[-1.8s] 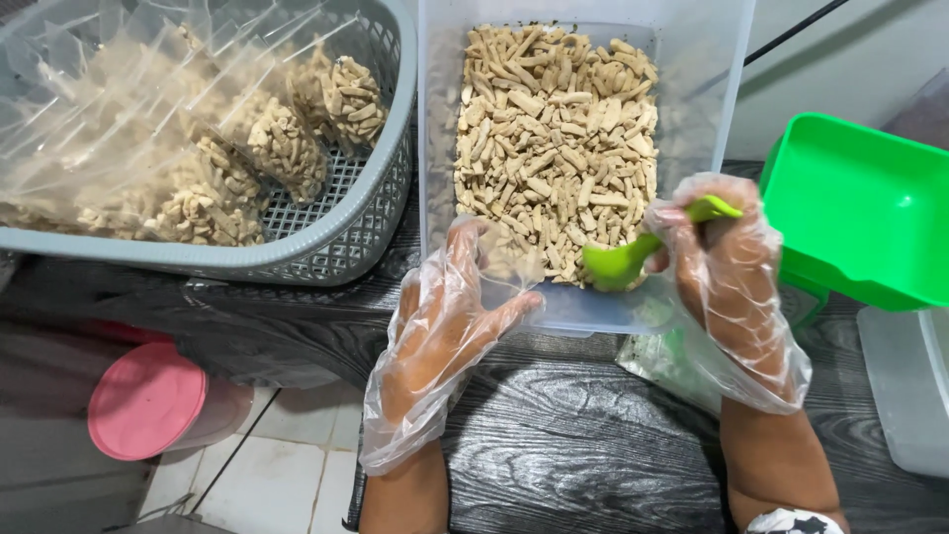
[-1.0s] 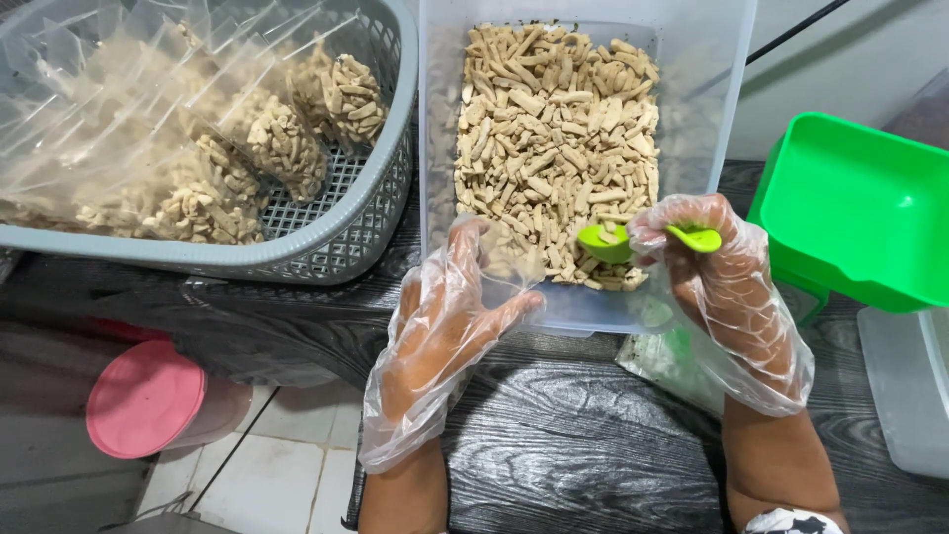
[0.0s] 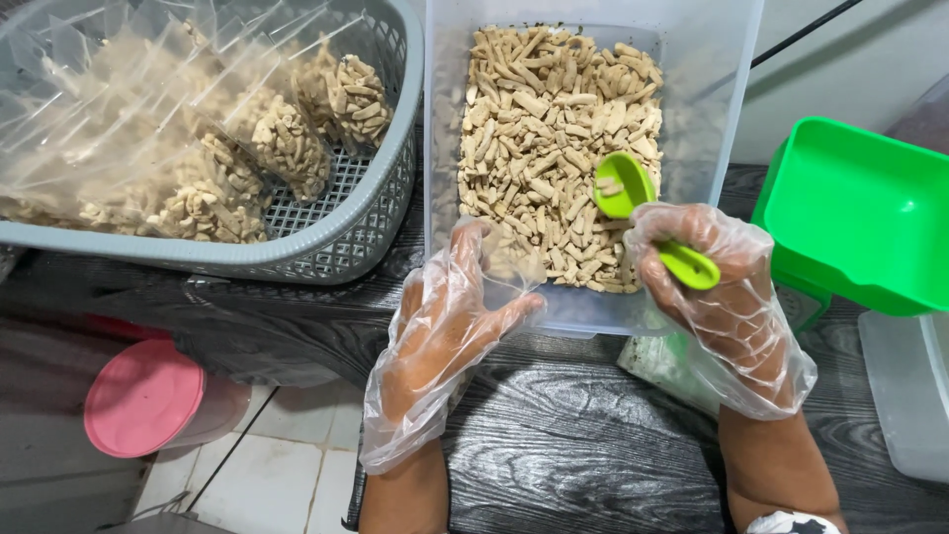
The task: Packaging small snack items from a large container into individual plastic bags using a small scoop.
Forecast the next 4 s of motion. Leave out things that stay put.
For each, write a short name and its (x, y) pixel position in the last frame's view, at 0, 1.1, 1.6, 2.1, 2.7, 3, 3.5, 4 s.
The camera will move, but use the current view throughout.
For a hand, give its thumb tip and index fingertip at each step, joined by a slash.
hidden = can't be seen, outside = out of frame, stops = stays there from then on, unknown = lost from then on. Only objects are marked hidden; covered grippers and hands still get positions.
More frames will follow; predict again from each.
lime green plastic scoop: (647, 217) (563, 228) (622, 82) (600, 58) (552, 170) (578, 178) (615, 83) (547, 110)
left hand: (498, 267)/(516, 267) (523, 287)/(496, 245) (433, 255)/(502, 263) (446, 243)/(507, 267) (457, 252)/(519, 308) (482, 262)/(523, 285) (436, 256)/(518, 302) (499, 277)/(500, 277)
right hand: (645, 244)/(642, 234) (561, 288)/(551, 268) (598, 134)/(590, 147) (599, 67)/(587, 76) (558, 217)/(548, 204) (570, 210)/(555, 176) (597, 85)/(599, 114) (536, 125)/(541, 146)

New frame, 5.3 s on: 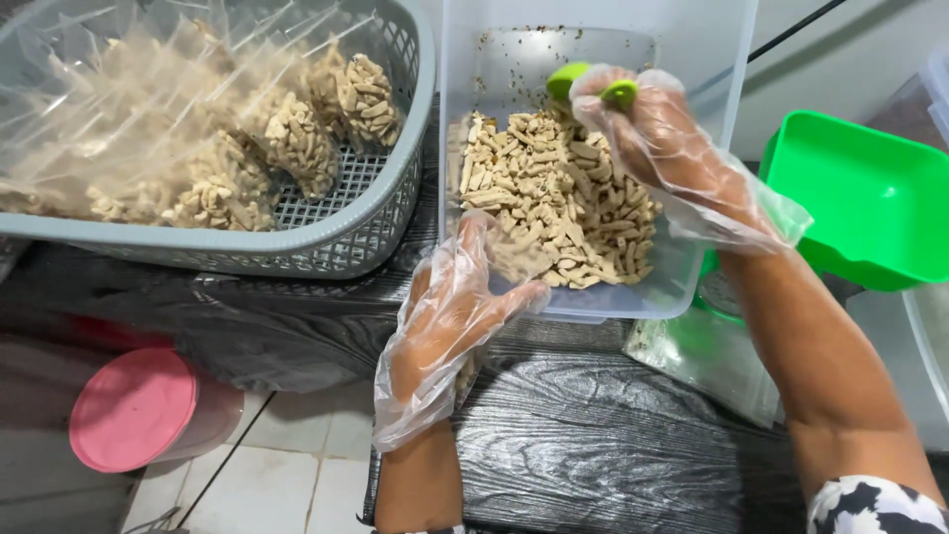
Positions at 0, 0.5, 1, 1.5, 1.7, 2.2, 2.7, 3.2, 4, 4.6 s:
lime green plastic scoop: (587, 89) (597, 145) (647, 180) (680, 175) (693, 183) (652, 254) (670, 263) (664, 202) (612, 215) (665, 232)
left hand: (435, 266)/(498, 236) (534, 278)/(511, 231) (468, 237)/(552, 285) (558, 282)/(494, 221) (556, 280)/(495, 220) (560, 274)/(497, 212) (558, 265)/(499, 202) (561, 265)/(509, 206) (546, 268)/(486, 210) (549, 273)/(489, 213)
right hand: (588, 96)/(584, 119) (611, 147)/(596, 168) (686, 160)/(660, 166) (759, 152)/(696, 165) (781, 165)/(713, 176) (709, 321)/(676, 295) (742, 325)/(711, 304) (661, 217)/(649, 210) (627, 192)/(617, 206) (725, 273)/(699, 261)

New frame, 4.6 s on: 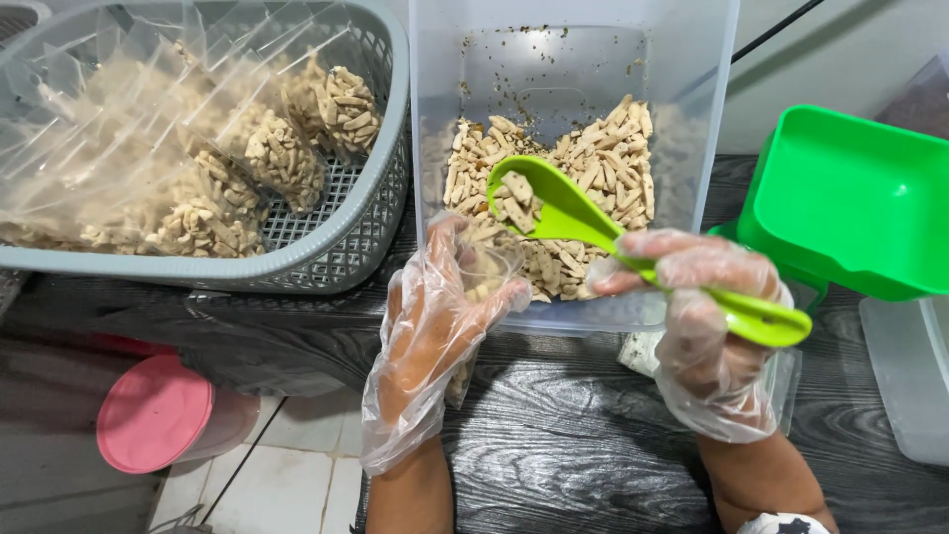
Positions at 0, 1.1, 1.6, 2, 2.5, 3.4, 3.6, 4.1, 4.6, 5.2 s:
lime green plastic scoop: (629, 249) (643, 228) (581, 213) (566, 201) (626, 169) (610, 213) (617, 216) (585, 221) (580, 235) (616, 249)
right hand: (688, 294)/(665, 280) (637, 230)/(637, 220) (572, 230)/(563, 227) (556, 242)/(549, 247) (592, 226)/(588, 192) (607, 209)/(590, 218) (629, 203)/(603, 230) (596, 215)/(585, 238) (594, 214)/(574, 229) (682, 298)/(675, 287)

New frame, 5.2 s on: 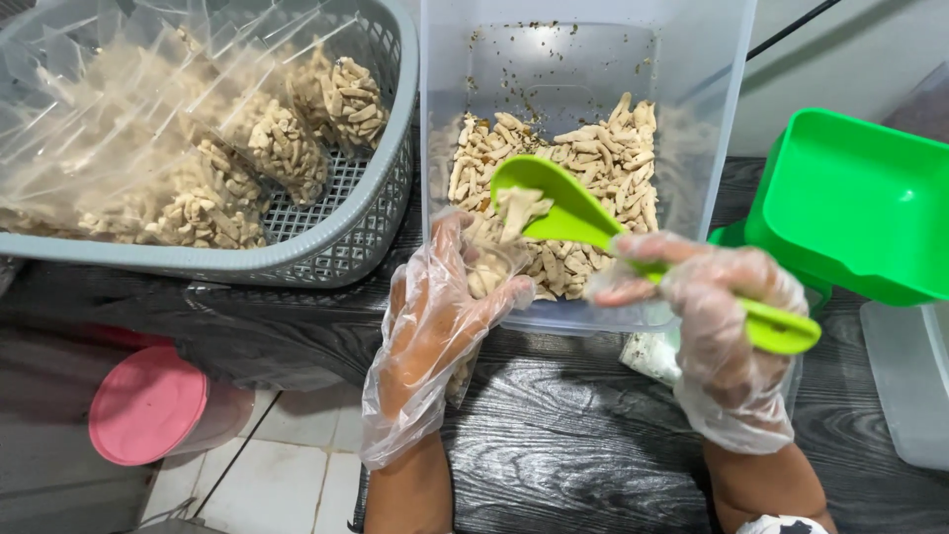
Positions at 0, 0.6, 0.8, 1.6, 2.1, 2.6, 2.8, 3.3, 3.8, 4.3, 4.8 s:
lime green plastic scoop: (632, 249) (658, 226) (652, 158) (574, 226) (628, 161) (603, 199) (609, 210) (609, 206) (638, 200) (649, 259) (588, 285)
left hand: (530, 285)/(469, 222) (525, 278)/(465, 214) (524, 274)/(457, 205) (521, 277)/(460, 212) (527, 284)/(473, 224) (524, 288)/(469, 222) (520, 288)/(469, 223) (524, 286)/(467, 222) (524, 285)/(469, 220) stops
right hand: (698, 300)/(693, 288) (668, 297)/(671, 265) (625, 229)/(617, 201) (620, 287)/(570, 253) (596, 197)/(600, 177) (609, 212)/(589, 209) (620, 204)/(593, 234) (638, 177)/(615, 196) (712, 178)/(661, 195) (723, 284)/(669, 268) (619, 382)/(600, 347)

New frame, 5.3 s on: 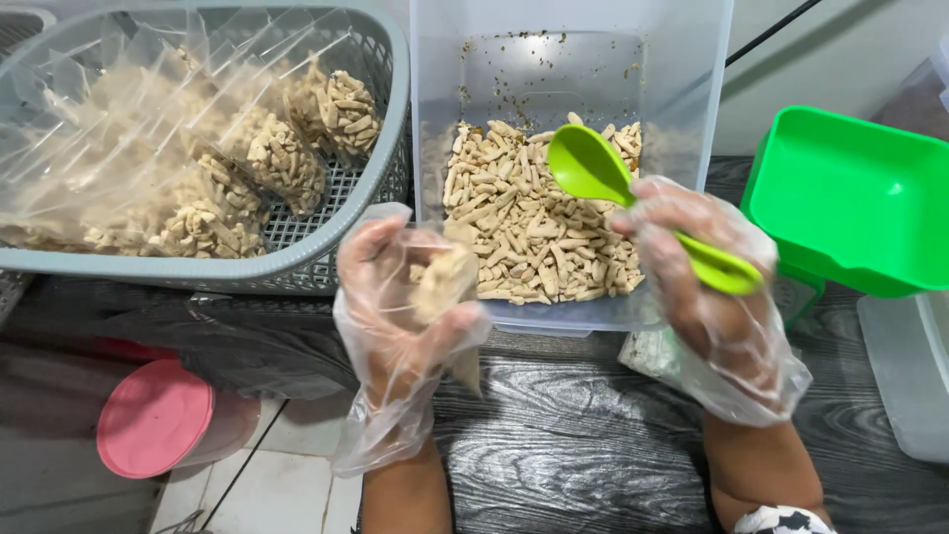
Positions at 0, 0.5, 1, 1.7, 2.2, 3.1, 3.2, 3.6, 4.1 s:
lime green plastic scoop: (644, 208) (565, 212) (572, 224) (555, 241) (553, 237) (547, 224) (558, 220) (646, 217) (599, 271)
small clear plastic snack bag: (443, 294) (436, 291) (441, 291) (435, 290) (433, 291) (431, 291) (433, 291) (472, 279) (491, 283)
left hand: (477, 303)/(403, 218) (482, 275)/(411, 209) (488, 268)/(415, 210) (483, 268)/(410, 211) (483, 270)/(407, 212) (477, 268)/(405, 214) (482, 270)/(409, 214) (518, 272)/(455, 213) (533, 278)/(474, 216)
right hand: (652, 230)/(627, 223) (584, 215)/(558, 226) (589, 220)/(573, 226) (567, 230)/(552, 236) (570, 219)/(551, 233) (563, 197)/(565, 204) (579, 193)/(578, 197) (728, 216)/(687, 220) (629, 338)/(610, 315)

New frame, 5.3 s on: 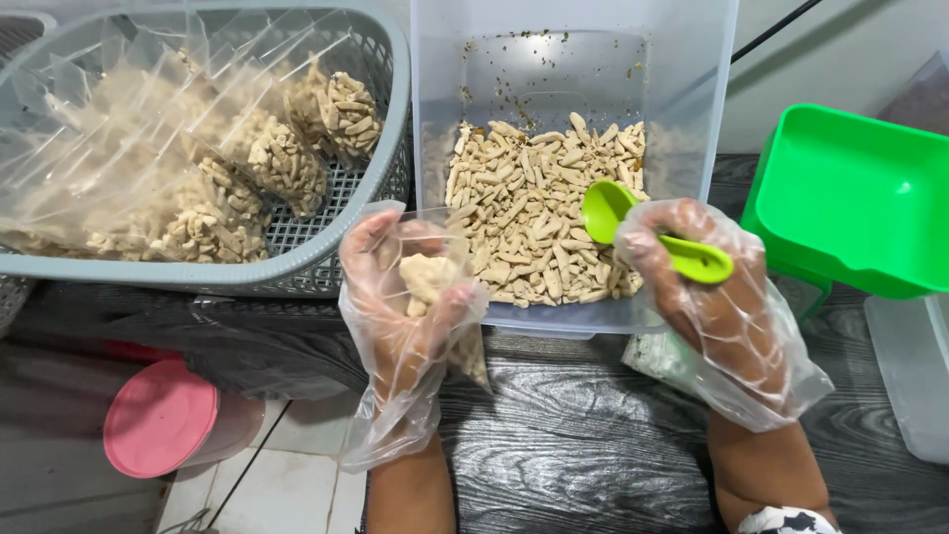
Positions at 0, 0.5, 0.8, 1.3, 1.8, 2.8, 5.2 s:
lime green plastic scoop: (647, 233) (586, 225) (594, 214) (643, 207) (612, 273) (579, 206) (579, 235)
small clear plastic snack bag: (439, 294) (445, 288) (457, 283) (472, 283) (492, 284) (444, 307) (614, 376)
left hand: (470, 286)/(399, 213) (481, 269)/(414, 210) (501, 280)/(420, 213) (519, 276)/(455, 215) (539, 285)/(476, 217) (443, 317)/(398, 216) (595, 427)/(582, 378)
right hand: (640, 231)/(629, 241) (591, 203)/(581, 215) (609, 187)/(598, 203) (711, 181)/(682, 205) (650, 331)/(651, 313) (556, 270)/(545, 251) (662, 390)/(677, 388)

